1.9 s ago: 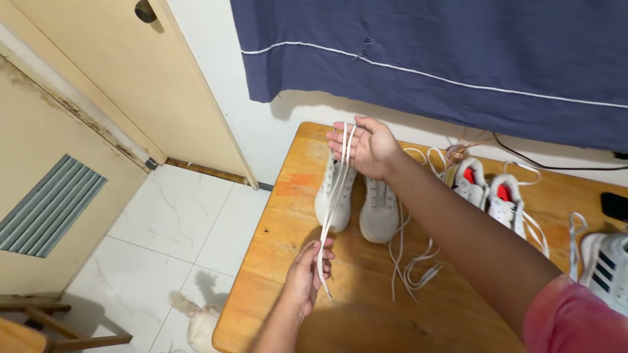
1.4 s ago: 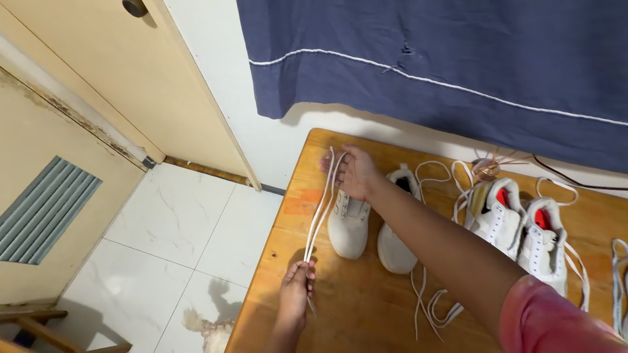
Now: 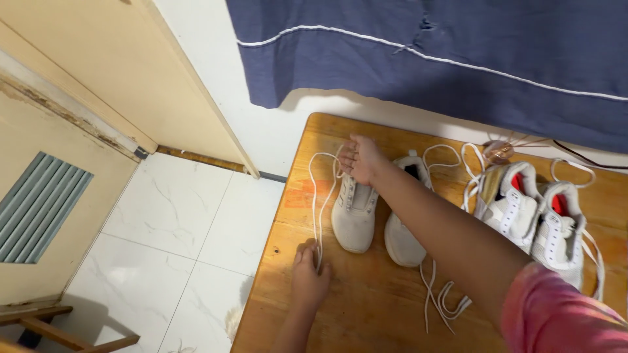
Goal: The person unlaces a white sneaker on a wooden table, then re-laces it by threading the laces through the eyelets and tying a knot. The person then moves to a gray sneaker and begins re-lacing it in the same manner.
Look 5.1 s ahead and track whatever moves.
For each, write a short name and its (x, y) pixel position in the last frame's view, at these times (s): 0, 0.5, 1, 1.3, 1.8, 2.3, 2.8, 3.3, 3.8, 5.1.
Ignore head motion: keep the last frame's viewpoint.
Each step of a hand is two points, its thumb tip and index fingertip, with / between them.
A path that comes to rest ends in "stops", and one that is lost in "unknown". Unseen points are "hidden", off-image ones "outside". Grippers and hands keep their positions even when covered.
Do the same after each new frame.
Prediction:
cream-white shoelace: (318, 203) (315, 222) stops
left hand: (327, 263)/(315, 242) (369, 331)/(371, 295) outside outside outside outside outside/(594, 293) outside/(576, 289) outside/(597, 291) outside
right hand: (353, 136)/(344, 145) (447, 306)/(439, 297) outside outside outside outside outside outside outside outside

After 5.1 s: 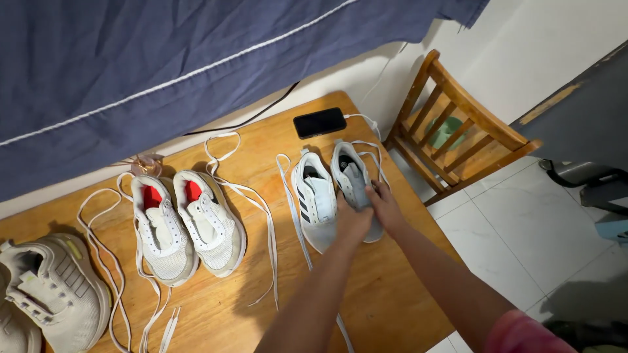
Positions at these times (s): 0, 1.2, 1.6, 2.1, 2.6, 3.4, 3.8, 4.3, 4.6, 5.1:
gray sneaker with black stripes: (355, 188) (348, 159) (229, 216) (121, 348) outside outside (212, 347) outside (193, 333) (193, 333)
left hand: (370, 207)/(340, 187) (354, 189)/(337, 157) (235, 256)/(204, 220) outside outside outside outside/(194, 343) outside/(160, 332) (207, 328)/(165, 302) (377, 259)/(361, 219)
right hand: (368, 188)/(371, 181) (360, 161)/(365, 150) (243, 215)/(247, 194) (143, 336)/(154, 297) outside/(215, 331) (212, 350)/(225, 324) (215, 342)/(230, 314) (254, 317)/(257, 293) (357, 249)/(355, 237) (435, 246)/(434, 235)

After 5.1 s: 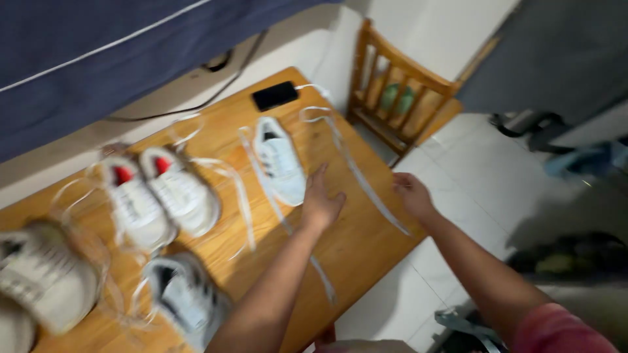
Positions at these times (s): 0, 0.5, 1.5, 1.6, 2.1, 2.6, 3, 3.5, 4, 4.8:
light gray shoelace: (355, 172) (355, 172) (346, 167) (345, 175) (338, 164) (199, 204) (71, 300) (107, 281) (179, 282) (156, 289)
left hand: (341, 195)/(322, 164) (359, 195)/(361, 161) (336, 164)/(344, 156) (337, 164)/(342, 159) (320, 154)/(322, 148) (151, 214)/(151, 213) outside outside outside/(65, 352) (63, 340)/(63, 317)
right hand: (396, 186)/(395, 177) (390, 223)/(398, 201) (355, 193)/(358, 184) (354, 192)/(357, 187) (354, 180)/(356, 179) (251, 194)/(250, 193) (156, 254)/(160, 250) (208, 212)/(212, 212) (281, 206)/(282, 210) (207, 229)/(196, 224)

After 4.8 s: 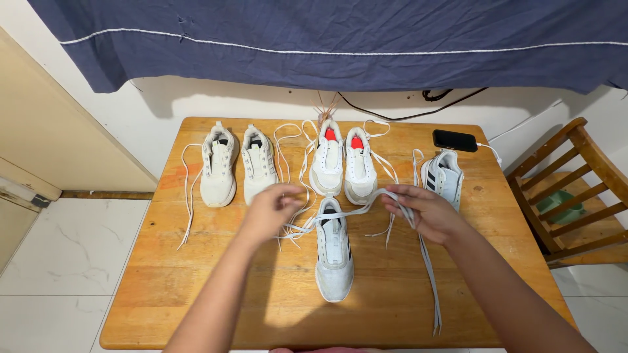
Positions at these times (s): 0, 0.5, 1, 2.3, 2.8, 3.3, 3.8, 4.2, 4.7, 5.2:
light gray shoelace: (343, 214) (381, 203) (383, 203) (329, 219) (337, 220) (338, 213) (338, 222) (336, 218) stops
left hand: (295, 204)/(300, 192) (372, 213)/(382, 201) (374, 216)/(382, 202) (122, 94)/(135, 96) (49, 85)/(65, 82) (49, 82)/(67, 81) (47, 79)/(64, 80) (77, 75)/(91, 72) (137, 47)/(151, 51) (122, 35)/(140, 44)
right hand: (401, 196)/(389, 190) (382, 191)/(364, 179) (389, 203)/(364, 177) (556, 110)/(551, 127) (613, 101)/(610, 109) (612, 101)/(604, 112) (612, 98)/(600, 108) (579, 92)/(579, 86) (570, 79)/(566, 95) (598, 86)/(585, 97)

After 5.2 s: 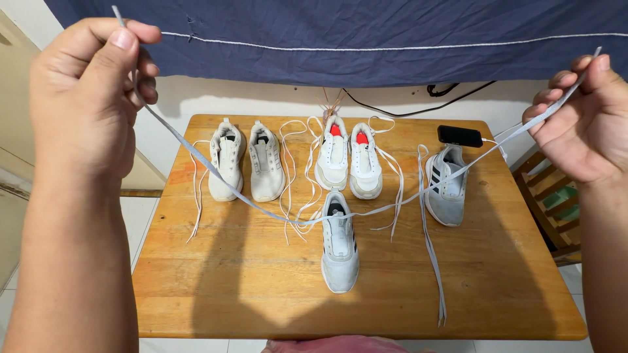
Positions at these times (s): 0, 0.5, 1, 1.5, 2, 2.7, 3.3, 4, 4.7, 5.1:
light gray shoelace: (336, 217) (342, 243) (342, 263) (339, 262) (342, 262) (343, 234) (434, 196) (411, 214) (397, 237) (392, 239)
left hand: (129, 35)/(147, 44) (102, 32)/(120, 41) (244, 169)/(252, 173) (260, 231)/(266, 235) (294, 229)/(297, 224) (347, 250)/(340, 225) (399, 232)/(395, 237) (389, 245)/(380, 228) (331, 264)/(326, 253) (328, 263)/(324, 253)
right hand: (605, 82)/(592, 93) (619, 79)/(606, 93) (468, 157)/(463, 162) (399, 227)/(396, 228) (371, 235)/(369, 224) (365, 208)/(359, 207) (539, 109)/(532, 109) (450, 143)/(445, 142) (360, 259)/(362, 257) (353, 259)/(356, 256)

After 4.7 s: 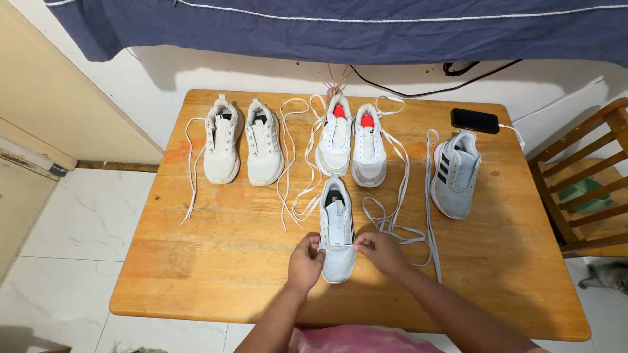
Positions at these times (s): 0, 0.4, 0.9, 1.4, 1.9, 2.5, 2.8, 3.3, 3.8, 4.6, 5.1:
light gray shoelace: (394, 227) (389, 230) (389, 231) (389, 229) (389, 229) (390, 228) (388, 227) (307, 240) (303, 238) (295, 228) (280, 231)
left hand: (324, 251)/(320, 240) (321, 251)/(317, 239) (320, 250)/(318, 238) (322, 251)/(319, 238) (324, 252)/(322, 242) (331, 246)/(330, 243) (304, 237)/(305, 236) (201, 225)/(204, 223) (197, 194)/(201, 194) (175, 129)/(179, 128) (154, 126)/(157, 128)
right hand: (355, 248)/(357, 246) (347, 248)/(350, 245) (346, 246)/(348, 241) (343, 246)/(346, 242) (339, 248)/(341, 245) (339, 249)/(340, 244) (338, 247)/(340, 243) (338, 246)/(341, 243) (339, 247)/(341, 243) (340, 255)/(337, 240) (363, 251)/(359, 225)

